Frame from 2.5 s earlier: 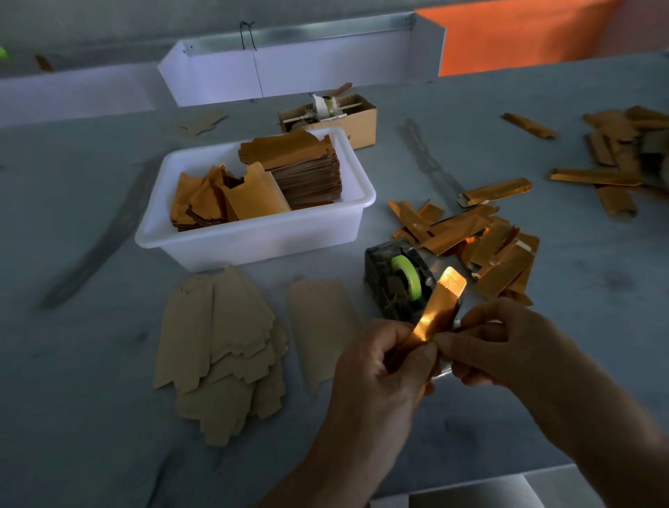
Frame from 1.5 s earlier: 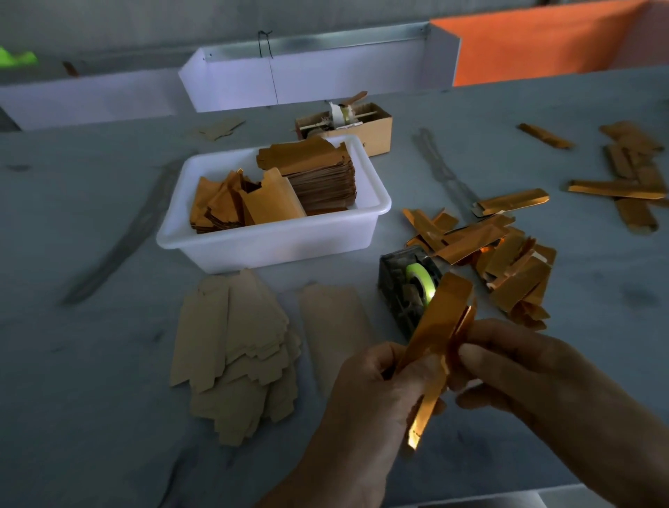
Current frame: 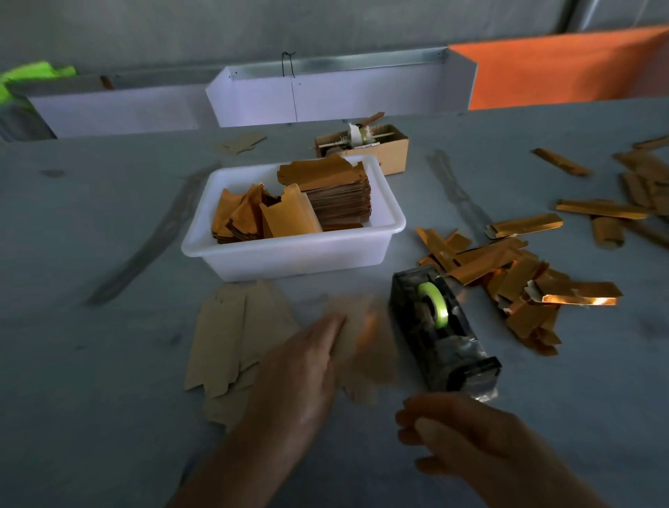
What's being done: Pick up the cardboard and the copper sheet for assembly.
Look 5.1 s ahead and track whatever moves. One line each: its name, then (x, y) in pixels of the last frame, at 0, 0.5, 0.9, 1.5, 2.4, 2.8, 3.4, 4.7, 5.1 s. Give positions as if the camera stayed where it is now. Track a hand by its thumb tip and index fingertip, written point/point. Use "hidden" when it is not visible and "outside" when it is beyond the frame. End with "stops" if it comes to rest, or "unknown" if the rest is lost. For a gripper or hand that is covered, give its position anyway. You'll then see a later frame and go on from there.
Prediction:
copper foil cardboard blank: (361, 346) (422, 370) (416, 370) (403, 365) (416, 395) (431, 391) (465, 366) (443, 381) (463, 374)
left hand: (326, 356)/(344, 311) (326, 369)/(354, 320) (388, 355)/(387, 367) (427, 363)/(405, 342) (434, 370)/(428, 376) (433, 371)/(425, 357) (464, 393)/(459, 406) (430, 371)/(439, 389) (451, 365)/(467, 383)
right hand: (408, 430)/(400, 405) (428, 384)/(399, 366) (430, 387)/(401, 368) (425, 380)/(433, 372) (435, 385)/(428, 377) (431, 355)/(433, 341) (427, 350)/(424, 365) (465, 354)/(459, 360) (466, 349)/(453, 359)

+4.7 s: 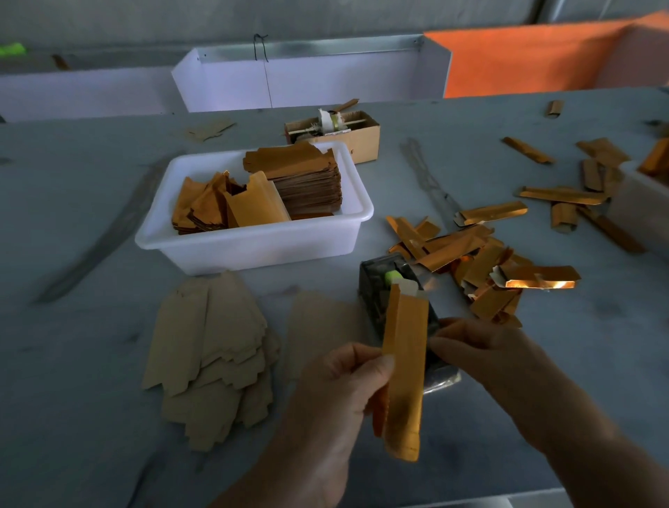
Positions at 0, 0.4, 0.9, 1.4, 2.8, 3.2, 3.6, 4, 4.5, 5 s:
copper foil cardboard blank: (403, 369) (421, 361) (426, 359) (435, 355) (440, 354) (429, 368) (428, 370) (425, 371) (410, 352) (420, 370)
left hand: (392, 358)/(399, 376) (412, 352)/(426, 369) (415, 351)/(424, 367) (425, 335)/(430, 346) (432, 343)/(437, 360) (429, 350)/(436, 368) (426, 356)/(438, 368) (421, 356)/(434, 375) (407, 346)/(409, 358) (404, 356)/(422, 369)
right hand: (428, 340)/(422, 347) (429, 335)/(416, 346) (439, 362)/(443, 372) (447, 370)/(443, 359) (503, 397)/(479, 368) (436, 374)/(416, 320) (428, 364)/(444, 342) (419, 367)/(441, 344) (399, 362)/(438, 343) (407, 353)/(411, 359)

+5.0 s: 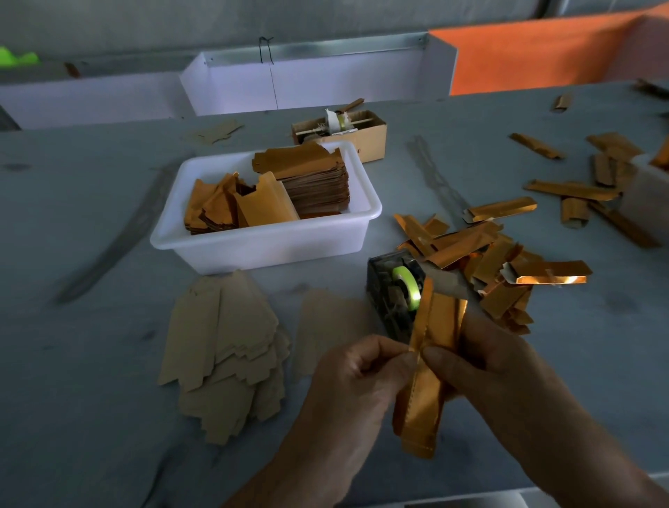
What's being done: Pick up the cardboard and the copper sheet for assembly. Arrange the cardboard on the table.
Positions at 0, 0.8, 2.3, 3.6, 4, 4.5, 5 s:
copper foil cardboard blank: (431, 367) (474, 278) stops
copper foil cardboard blank: (332, 327) (332, 327) (327, 329) (330, 329) (329, 318) (334, 298) (334, 291)
pile of cardboard blanks: (225, 352) (225, 352) (242, 336) (243, 338) (249, 339) (271, 329) (259, 319)
left hand: (415, 350)/(433, 363) (202, 363)/(216, 360) (267, 364)/(228, 342) (269, 372)/(229, 346) (270, 361)/(234, 344) (286, 363)/(264, 333) (312, 323)/(299, 296)
right hand: (418, 347)/(422, 353) (330, 369)/(319, 344) (311, 400)/(328, 355) (311, 401)/(333, 359) (316, 344)/(332, 300) (322, 323)/(327, 294) (344, 312)/(343, 282)

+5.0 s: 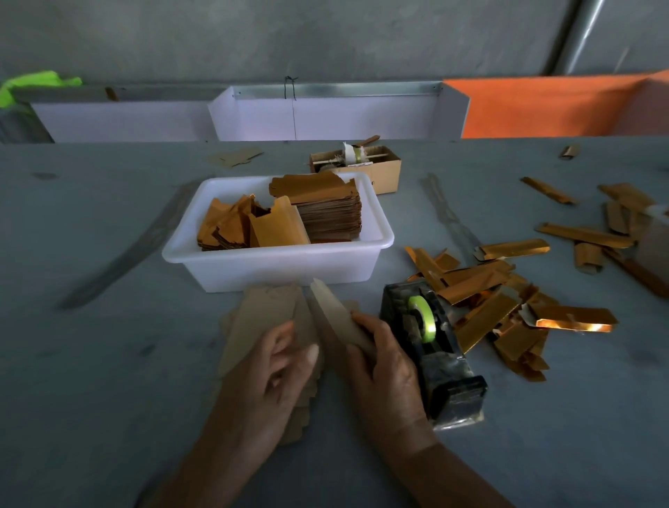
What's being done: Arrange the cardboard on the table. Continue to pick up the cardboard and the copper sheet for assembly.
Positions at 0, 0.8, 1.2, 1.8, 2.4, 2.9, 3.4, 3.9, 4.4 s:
copper foil cardboard blank: (341, 319) (343, 362) (345, 367) (345, 358) (354, 385) (362, 390) (389, 376) (376, 388) (378, 380)
left hand: (317, 350)/(305, 322) (327, 343)/(337, 327) (353, 369)/(346, 346) (357, 361)/(355, 359) (355, 380)/(371, 368) (357, 365)/(356, 358) (377, 419)/(379, 412) (372, 375)/(366, 379) (370, 374)/(374, 378)
right hand: (349, 343)/(350, 310) (369, 365)/(366, 367) (372, 372)/(371, 377) (350, 379)/(364, 363) (368, 369)/(356, 369) (362, 363)/(354, 369) (363, 360)/(361, 382) (394, 330)/(375, 358) (413, 315)/(388, 338)

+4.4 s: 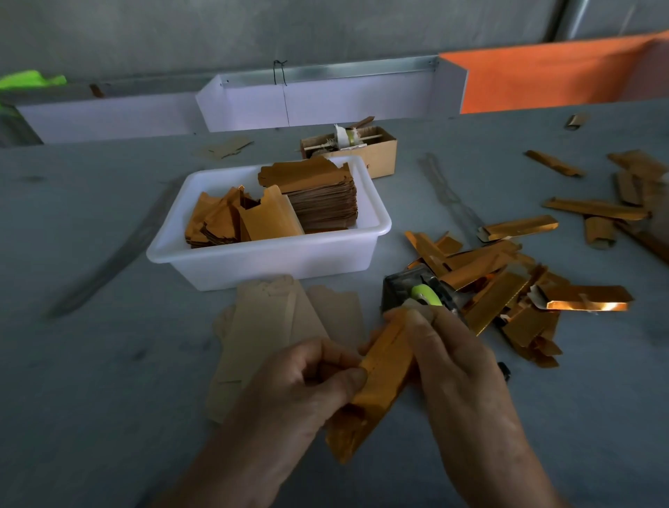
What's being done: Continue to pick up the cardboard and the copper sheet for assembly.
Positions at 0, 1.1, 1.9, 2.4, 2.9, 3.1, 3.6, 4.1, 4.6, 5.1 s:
copper foil cardboard blank: (376, 379) (374, 376) (398, 359) (437, 360) (436, 361) (445, 356) (450, 354) (443, 372) (439, 373) (447, 349)
black tape dispenser with green roll: (423, 296) (423, 296) (427, 323) (400, 296) (405, 301) stops
left hand: (368, 372)/(372, 377) (362, 364)/(366, 375) (383, 346)/(387, 353) (416, 335)/(420, 342) (420, 341)/(424, 348) (430, 342)/(436, 350) (439, 337)/(439, 339) (435, 352)/(441, 356) (438, 359)/(455, 368) (427, 365)/(445, 371)
right hand: (411, 307)/(385, 333) (378, 320)/(375, 288) (452, 324)/(442, 342) (445, 334)/(424, 340) (453, 360)/(457, 373) (450, 365)/(455, 371) (469, 367)/(465, 365) (466, 379)/(435, 355) (435, 365)/(456, 337) (421, 365)/(451, 340)

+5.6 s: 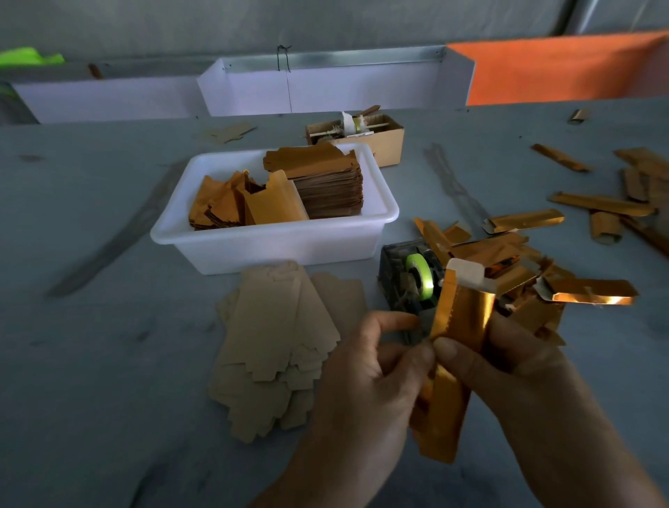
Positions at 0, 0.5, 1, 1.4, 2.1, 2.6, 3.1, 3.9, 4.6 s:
copper foil cardboard blank: (453, 358) (525, 265) (525, 268) stops
flat cardboard blank: (341, 304) (341, 304) (341, 304) (358, 323) (369, 337) (369, 343) (367, 352) (384, 347) (376, 342)
pile of cardboard blanks: (274, 344) (282, 330) (278, 332) (273, 328) (269, 332) (266, 331) (262, 332) (271, 334) (271, 334)
left hand: (441, 330)/(430, 318) (305, 311)/(269, 286) (276, 333)/(283, 298) (304, 333)/(298, 303) (353, 342)/(347, 303) (368, 402)/(366, 318) (372, 401)/(371, 324) (327, 282)/(329, 289) (368, 361)/(378, 343)
right hand: (439, 357)/(424, 347) (514, 226)/(508, 228) (465, 285)/(439, 267) (353, 383)/(345, 378) (378, 371)/(373, 380) (382, 387)/(386, 403) (384, 440)/(383, 404) (407, 364)/(392, 333) (415, 359)/(420, 313)

